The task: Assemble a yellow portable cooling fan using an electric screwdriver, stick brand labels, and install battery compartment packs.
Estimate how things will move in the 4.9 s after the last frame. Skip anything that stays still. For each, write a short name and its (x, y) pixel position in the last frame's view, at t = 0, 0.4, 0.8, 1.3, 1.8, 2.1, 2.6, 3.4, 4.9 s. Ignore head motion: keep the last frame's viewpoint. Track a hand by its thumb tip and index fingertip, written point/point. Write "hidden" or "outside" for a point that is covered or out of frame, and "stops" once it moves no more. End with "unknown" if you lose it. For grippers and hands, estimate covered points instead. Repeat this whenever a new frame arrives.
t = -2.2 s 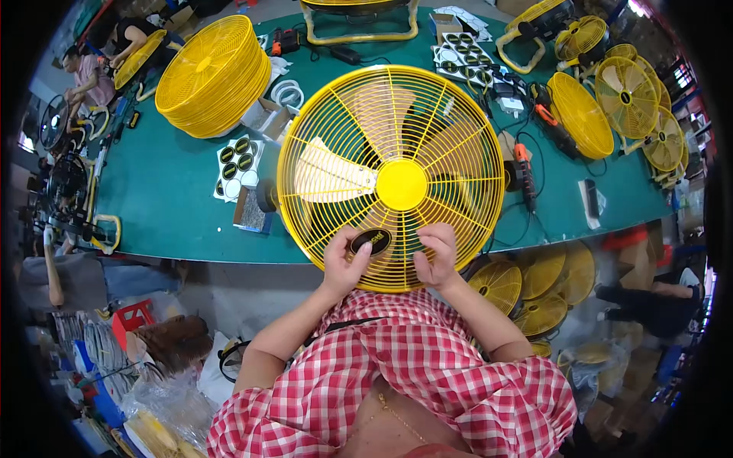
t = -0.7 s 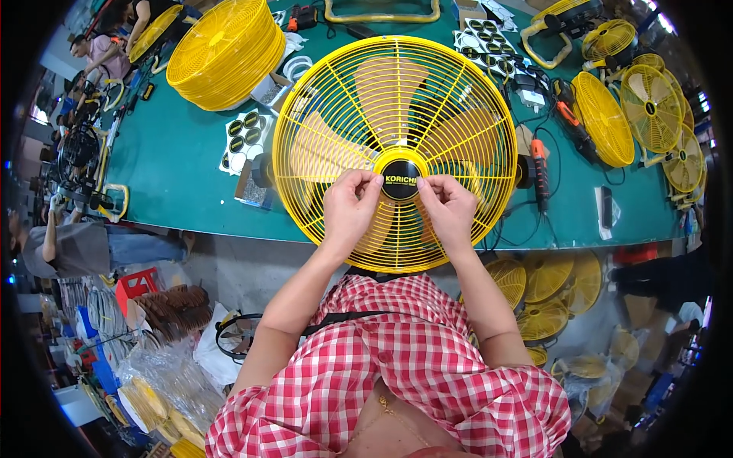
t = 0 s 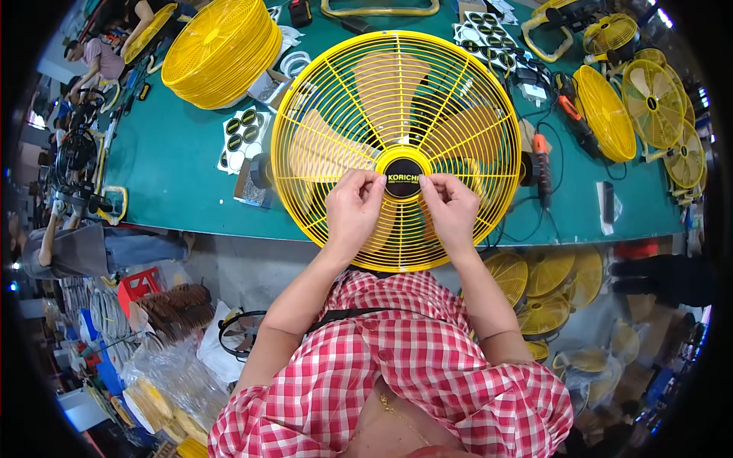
round black brand sticker: (402, 177) (402, 177) (403, 162) stops
fan with yellow grille: (397, 156) (397, 156) (397, 156) (404, 151) (421, 144) (421, 144) (438, 144) (444, 140) (438, 127)
black battery pack: hidden hidden hidden hidden (445, 100) (445, 100) (455, 90) (441, 34) (411, 61)
left hand: (381, 180)/(377, 180) (384, 179)/(377, 180) (403, 222)/(388, 215) (401, 237)/(408, 235) (375, 240)/(372, 235) (388, 60)/(382, 40) (402, 73)/(388, 56) (413, 63)/(374, 65) (404, 62)/(382, 57)
right hand: (425, 181)/(426, 183) (424, 179)/(428, 183) (476, 137)/(488, 145) (538, 165)/(535, 145) (398, 83)/(388, 88) (351, 141)/(353, 144) (401, 126)/(404, 106) (396, 95)/(362, 86) (405, 94)/(369, 90)

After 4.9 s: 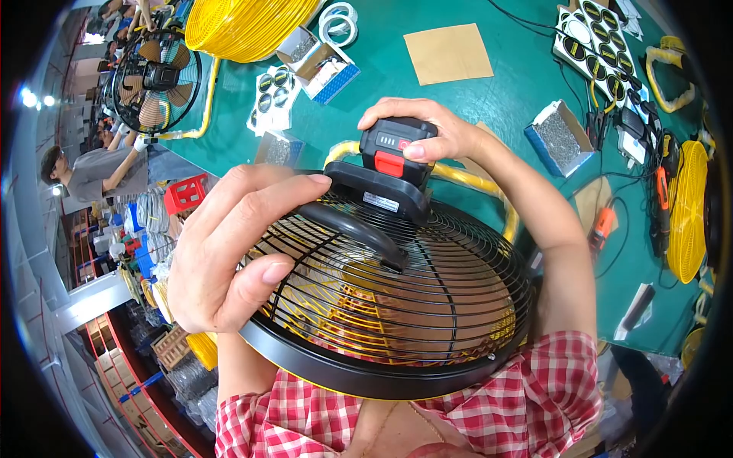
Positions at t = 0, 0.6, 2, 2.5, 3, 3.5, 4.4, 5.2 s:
fan with yellow grille: (378, 292) (380, 289) (429, 230) (428, 181) (474, 212) stops
black battery pack: (396, 149) (398, 146) hidden hidden hidden (494, 96) stops
fan with yellow grille: (510, 299) (510, 299) (510, 299) (510, 299) (510, 299) (510, 299) (507, 307) (472, 307)
black power adapter cable: hidden hidden hidden (526, 283) (526, 283) (526, 283) (542, 242) (494, 256)
left hand: (286, 271)/(307, 181) (285, 267)/(310, 178) (332, 240)/(340, 191) (363, 97)/(390, 76) (390, 313)/(405, 302) (500, 304)/(502, 301) (506, 282)/(507, 273) (516, 269)/(514, 268)
right hand: (411, 157)/(368, 129) (411, 156)/(367, 120) (442, 100)/(431, 90) (608, 302)/(606, 296) (492, 329)/(494, 328) (516, 317)/(519, 320) (502, 310)/(502, 308) (472, 315)/(471, 310)

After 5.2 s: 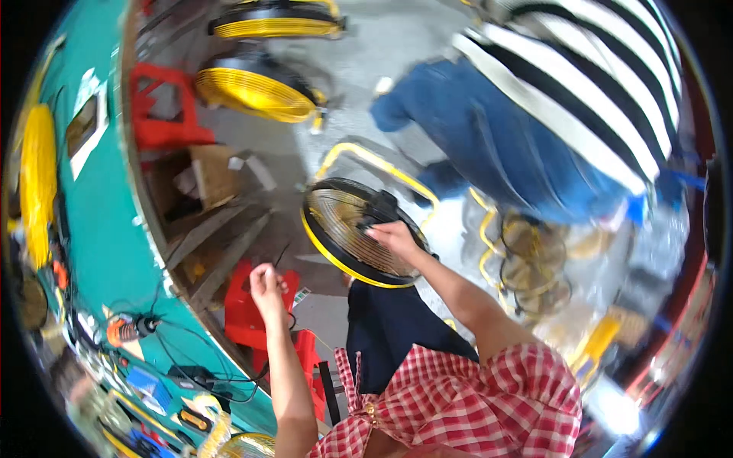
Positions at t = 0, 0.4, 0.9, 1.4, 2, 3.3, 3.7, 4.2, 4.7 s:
fan with yellow grille: (364, 229) (418, 289) (463, 310) (478, 315) (465, 287) (455, 181) (444, 162) (473, 286) (473, 286)
black power adapter cable: (266, 355) (249, 377) (259, 367) (248, 372) hidden (250, 320) (265, 320) outside outside
left hand: (267, 270)/(269, 269) (273, 333)/(277, 334) (299, 341)/(301, 343) (314, 322)/(314, 322) (307, 348)/(308, 348) (328, 380)/(329, 378) (332, 374)/(323, 367) (423, 438)/(416, 425) unknown
right hand: (368, 233)/(366, 232) (421, 281)/(417, 278) (463, 306)/(460, 299) (474, 315)/(472, 310) (451, 289)/(445, 283) (437, 178)/(433, 170) (412, 144)/(407, 140) (424, 388)/(398, 387) unknown

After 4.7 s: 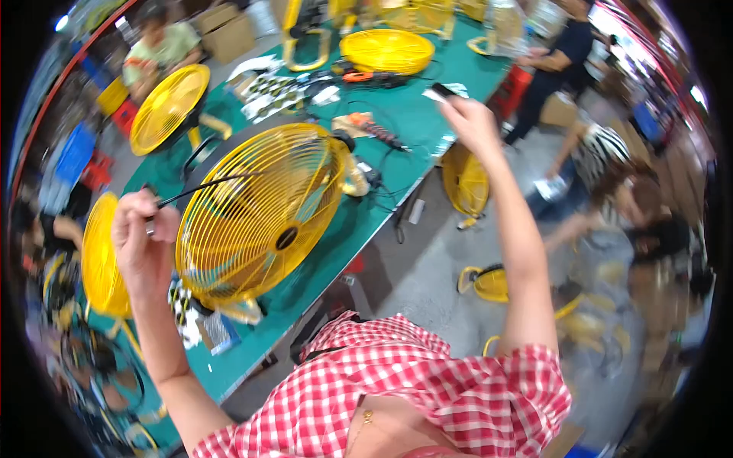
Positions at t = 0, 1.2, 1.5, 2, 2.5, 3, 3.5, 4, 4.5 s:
fan with yellow grille: (261, 214) (270, 254) (267, 273) (258, 264) (251, 258) (271, 269) (357, 301) (489, 329) (463, 288)
black power adapter cable: (235, 177) (233, 216) (246, 229) (249, 220) (244, 220) (265, 236) (315, 198) (400, 218) (402, 207)
left hand: (129, 218)/(144, 202) (230, 250)/(234, 242) (274, 259)/(277, 251) (286, 250)/(287, 244) (283, 244)/(281, 237) (267, 238)/(262, 235) (284, 169)/(277, 167) (514, 263)/(522, 262) (397, 221)/(397, 213)
right hand: (437, 110)/(445, 121) (253, 185)/(261, 175) (265, 207)/(276, 186) (251, 197)/(267, 178) (245, 191)/(261, 174) (282, 223)/(295, 203) (447, 302)/(470, 287) (550, 331)/(554, 328) (471, 284)/(468, 292)

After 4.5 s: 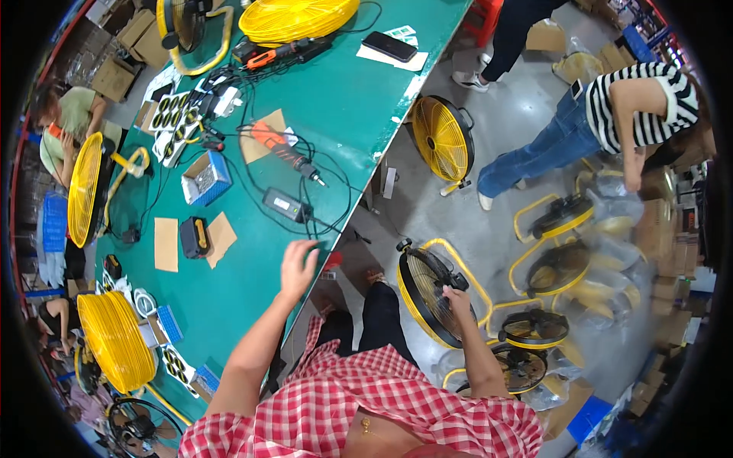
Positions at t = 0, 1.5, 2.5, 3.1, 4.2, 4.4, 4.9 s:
fan with yellow grille: (435, 295) (375, 265) hidden hidden hidden hidden hidden
black power adapter cable: (321, 232) (336, 241) hidden hidden hidden hidden hidden
open black fan with copper blades: (143, 426) (143, 426) (154, 445) (171, 441) (171, 441) (147, 431) (131, 410)
left hand: (318, 255)/(316, 243) (252, 357)/(254, 351) (189, 452)/outside (204, 456)/(201, 450) (186, 457)/(184, 448) (215, 456)/(213, 449) (361, 442)/(376, 446)
right hand: (445, 287)/(444, 296) (321, 265)/(317, 261) (208, 384)/(207, 380) (204, 444)/(186, 431) (198, 448)/(180, 437) (164, 422)/(151, 411) (126, 399)/(115, 387)

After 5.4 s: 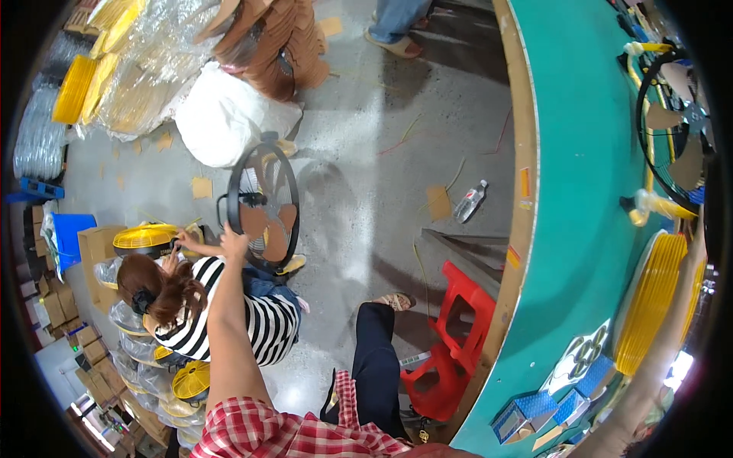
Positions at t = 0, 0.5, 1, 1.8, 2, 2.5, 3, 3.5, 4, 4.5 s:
open black fan with copper blades: (681, 126) (700, 149) stops
open black fan with copper blades: (263, 206) (300, 213) outside outside outside outside outside (490, 444) (491, 452) outside
left hand: (249, 235)/(227, 222) (248, 213)/(238, 195) unknown
right hand: (699, 216)/(700, 215) (631, 326)/(664, 303) outside/(593, 440) outside outside outside outside outside outside unknown

